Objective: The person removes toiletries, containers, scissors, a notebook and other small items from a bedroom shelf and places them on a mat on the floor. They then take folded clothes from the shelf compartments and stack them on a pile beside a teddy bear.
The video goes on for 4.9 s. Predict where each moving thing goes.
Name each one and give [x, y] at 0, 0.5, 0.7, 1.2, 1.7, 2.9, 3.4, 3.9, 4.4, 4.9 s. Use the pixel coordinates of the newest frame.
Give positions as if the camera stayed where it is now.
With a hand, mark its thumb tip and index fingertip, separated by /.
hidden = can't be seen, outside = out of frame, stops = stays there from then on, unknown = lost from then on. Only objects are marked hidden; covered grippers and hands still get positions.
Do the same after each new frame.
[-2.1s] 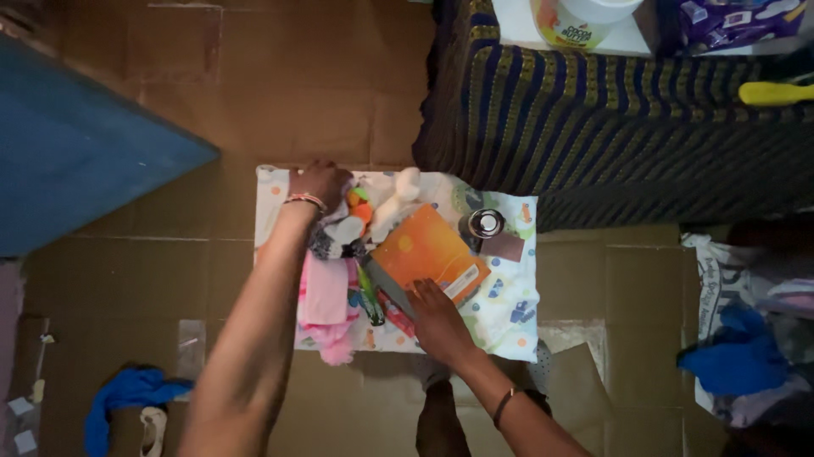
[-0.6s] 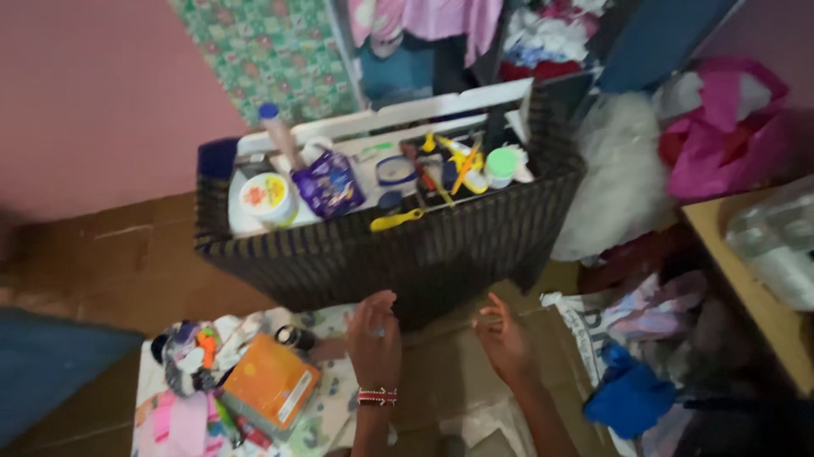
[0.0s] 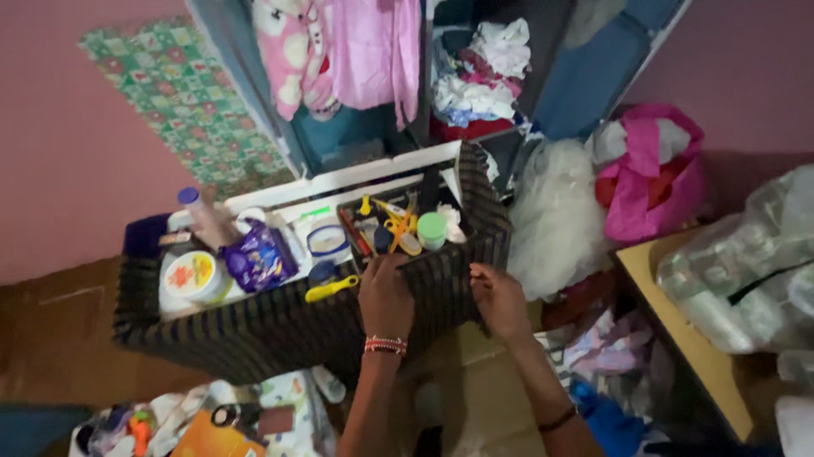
small jar with green lid: [432, 228] [432, 228] [438, 230] [435, 227] [407, 191] outside outside outside stops
left hand: [396, 274]/[402, 260] [440, 238]/[427, 212] [447, 243]/[425, 210] [439, 239]/[425, 210] [427, 190]/[385, 184] [282, 453]/outside [292, 449]/outside [298, 430]/[251, 452] [334, 275]/[307, 256] [323, 276]/[305, 266]
right hand: [475, 283]/[474, 265] [468, 222]/[463, 219] [461, 223]/[456, 219] [442, 207]/[442, 188] [426, 215]/[410, 180] [381, 301]/[376, 294] [379, 284]/[373, 277] [362, 260]/[353, 244] [344, 255]/[325, 214] [338, 253]/[320, 216]

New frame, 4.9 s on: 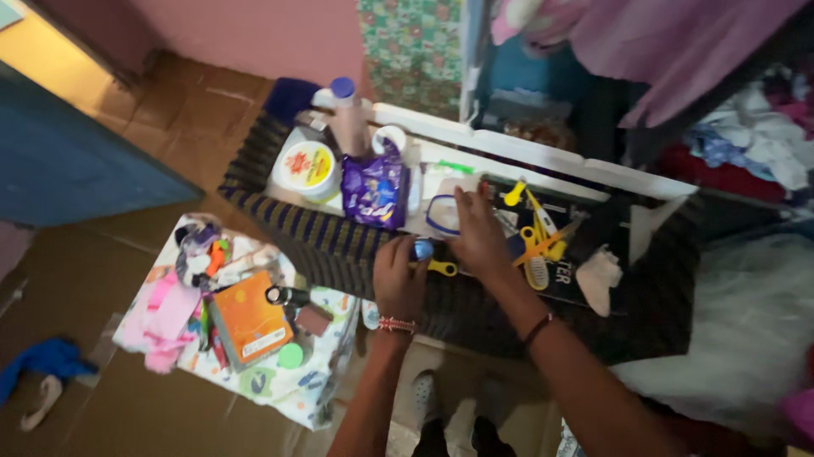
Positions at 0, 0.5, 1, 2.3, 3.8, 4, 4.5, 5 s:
small jar with dark blue lid: [422, 250] [271, 339] [256, 338] stops
clear container with blue-rimmed lid: [446, 213] [441, 193] [339, 309] [313, 297] stops
bunch of pencils and pens: [485, 190] [485, 190] [485, 190] [485, 190] [485, 190] [485, 190] [477, 231] [482, 226]
left hand: [422, 259]/[411, 238] [287, 334]/[261, 336] [266, 331]/[250, 340] [265, 335]/[230, 326] [482, 222]/[448, 222] [472, 214]/[440, 219] [461, 207]/[439, 223] [465, 211]/[447, 219]
right hand: [451, 238]/[458, 190] [433, 217]/[458, 166] [336, 330]/[344, 288] [374, 325]/[366, 305] [569, 232]/[612, 216] [563, 241]/[605, 212] [535, 266]/[569, 228] [499, 278]/[526, 227]

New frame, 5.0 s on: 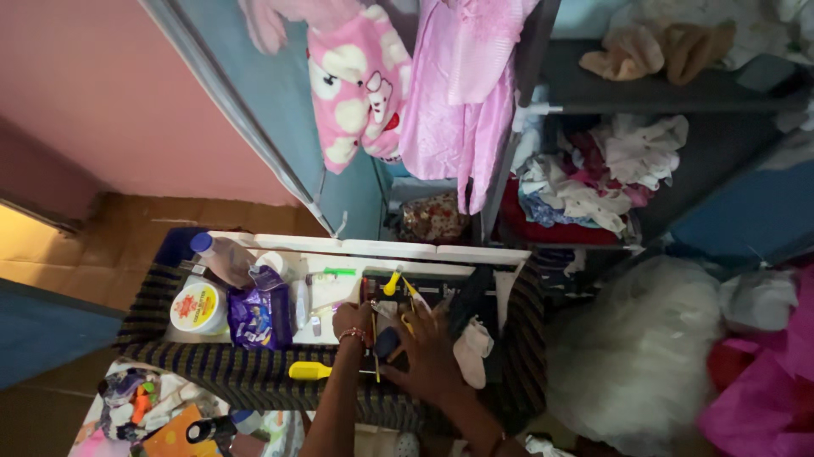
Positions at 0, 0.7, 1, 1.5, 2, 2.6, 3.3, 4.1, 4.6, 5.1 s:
bunch of pencils and pens: [370, 317] [366, 310] [368, 309] [365, 304] [360, 300] [361, 294] [340, 294] [277, 365] [196, 425] outside
round dark blue container: [387, 341] [379, 343] [389, 330] [415, 309] [421, 311] [415, 310] [403, 312] [313, 357] [214, 419] outside
left hand: [370, 299]/[359, 309] [376, 307]/[359, 305] [378, 311]/[361, 305] [372, 307]/[365, 306] [362, 294]/[361, 297] [365, 303]/[362, 300] [345, 310]/[340, 299] [302, 353]/[305, 364] [235, 407]/[240, 428] outside
right hand: [381, 368]/[396, 314] [388, 358]/[383, 328] [395, 345]/[395, 321] [417, 325]/[425, 297] [421, 324]/[430, 302] [416, 326]/[428, 301] [406, 329]/[417, 306] [312, 370]/[320, 341] [229, 438]/[226, 405] [249, 451]/[243, 432]

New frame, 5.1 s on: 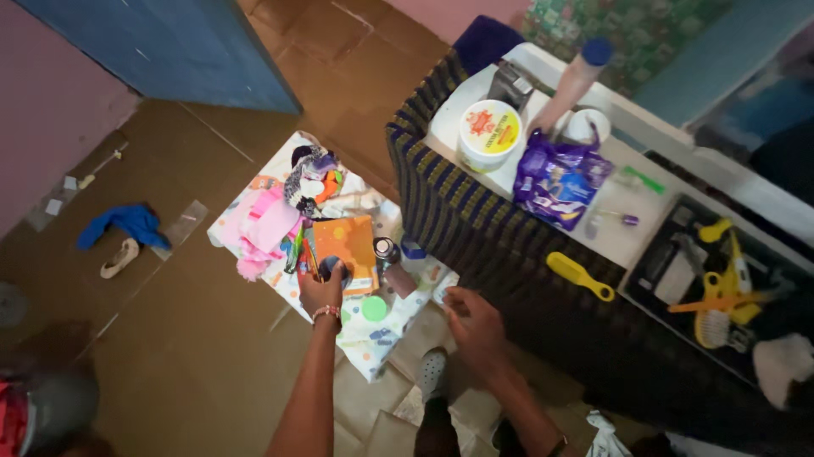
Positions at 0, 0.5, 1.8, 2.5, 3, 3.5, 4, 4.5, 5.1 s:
bunch of pencils and pens: [313, 258] [303, 250] [285, 236] [300, 252] [300, 252] [300, 252] [300, 252] hidden hidden
round dark blue container: [331, 268] [316, 254] [295, 227] [305, 218] [305, 218] [305, 218] hidden hidden hidden
purple plastic packet: [560, 180] [560, 180] [560, 180] [560, 180] [556, 189] [558, 203] [425, 247] [320, 234] [318, 243]
left hand: [342, 262]/[322, 272] [327, 253]/[316, 254] [297, 239]/[282, 239] [425, 239]/[414, 222] [525, 191]/[501, 176] [523, 212]/[509, 200] [418, 254]/[401, 230] [317, 236]/[306, 232] [308, 242]/[290, 253]
right hand: [450, 311]/[449, 290] [444, 327]/[443, 314] [443, 354]/[441, 342] [509, 313]/[513, 301] [564, 221]/[582, 208] [563, 244]/[581, 225] [463, 295]/[486, 245] [466, 323]/[467, 298] [531, 338]/[533, 319]

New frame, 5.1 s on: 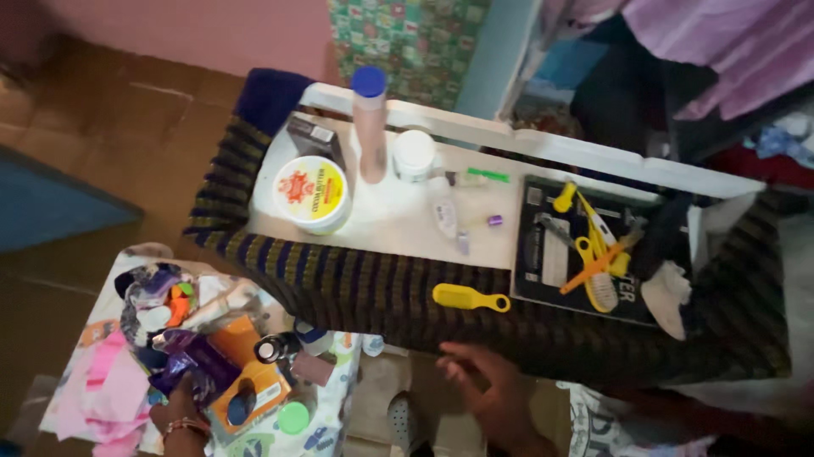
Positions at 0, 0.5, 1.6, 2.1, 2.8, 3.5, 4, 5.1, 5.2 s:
black notebook with small grooming items: [595, 254] [595, 254] [549, 250] [560, 252] [545, 256] [493, 273] [420, 308] [266, 375] [262, 374]
left hand: [185, 367]/[170, 388] [341, 343]/[300, 340] [485, 245]/[465, 245] [488, 240]/[463, 246] [440, 249]/[434, 246] [355, 317]/[386, 287] [318, 389]/[322, 344] outside/[196, 397] outside/[195, 399]
right hand: [452, 369]/[446, 346] [633, 326]/[643, 309] [628, 256]/[636, 257] [648, 260]/[638, 269] [650, 265]/[633, 247] [586, 269]/[584, 251] [529, 289]/[526, 265] [396, 370]/[395, 338] [390, 373]/[393, 341]

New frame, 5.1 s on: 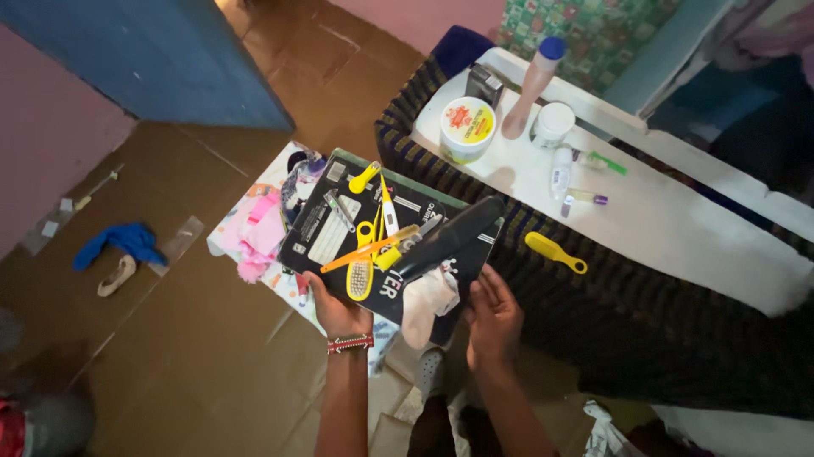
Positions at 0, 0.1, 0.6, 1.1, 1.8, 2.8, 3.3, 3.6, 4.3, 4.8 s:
black notebook with small grooming items: [388, 245] [384, 245] [341, 266] [290, 273] [295, 238] [304, 233] [297, 231] stops
left hand: [305, 274]/[332, 246] [303, 277]/[329, 249] [269, 301]/[293, 276] [228, 299]/[250, 283] [240, 246]/[261, 237] [264, 237]/[281, 244] [259, 234]/[267, 238] [268, 227]/[260, 241] [253, 237]/[250, 246] [248, 247]/[244, 249]
right hand: [475, 287]/[481, 266] [468, 288]/[477, 269] [419, 300]/[427, 279] [356, 304]/[363, 289] [345, 271]/[348, 254] [337, 263]/[350, 254] [328, 261]/[342, 246] [326, 264]/[341, 251] [321, 270]/[338, 263] [321, 281]/[336, 267]

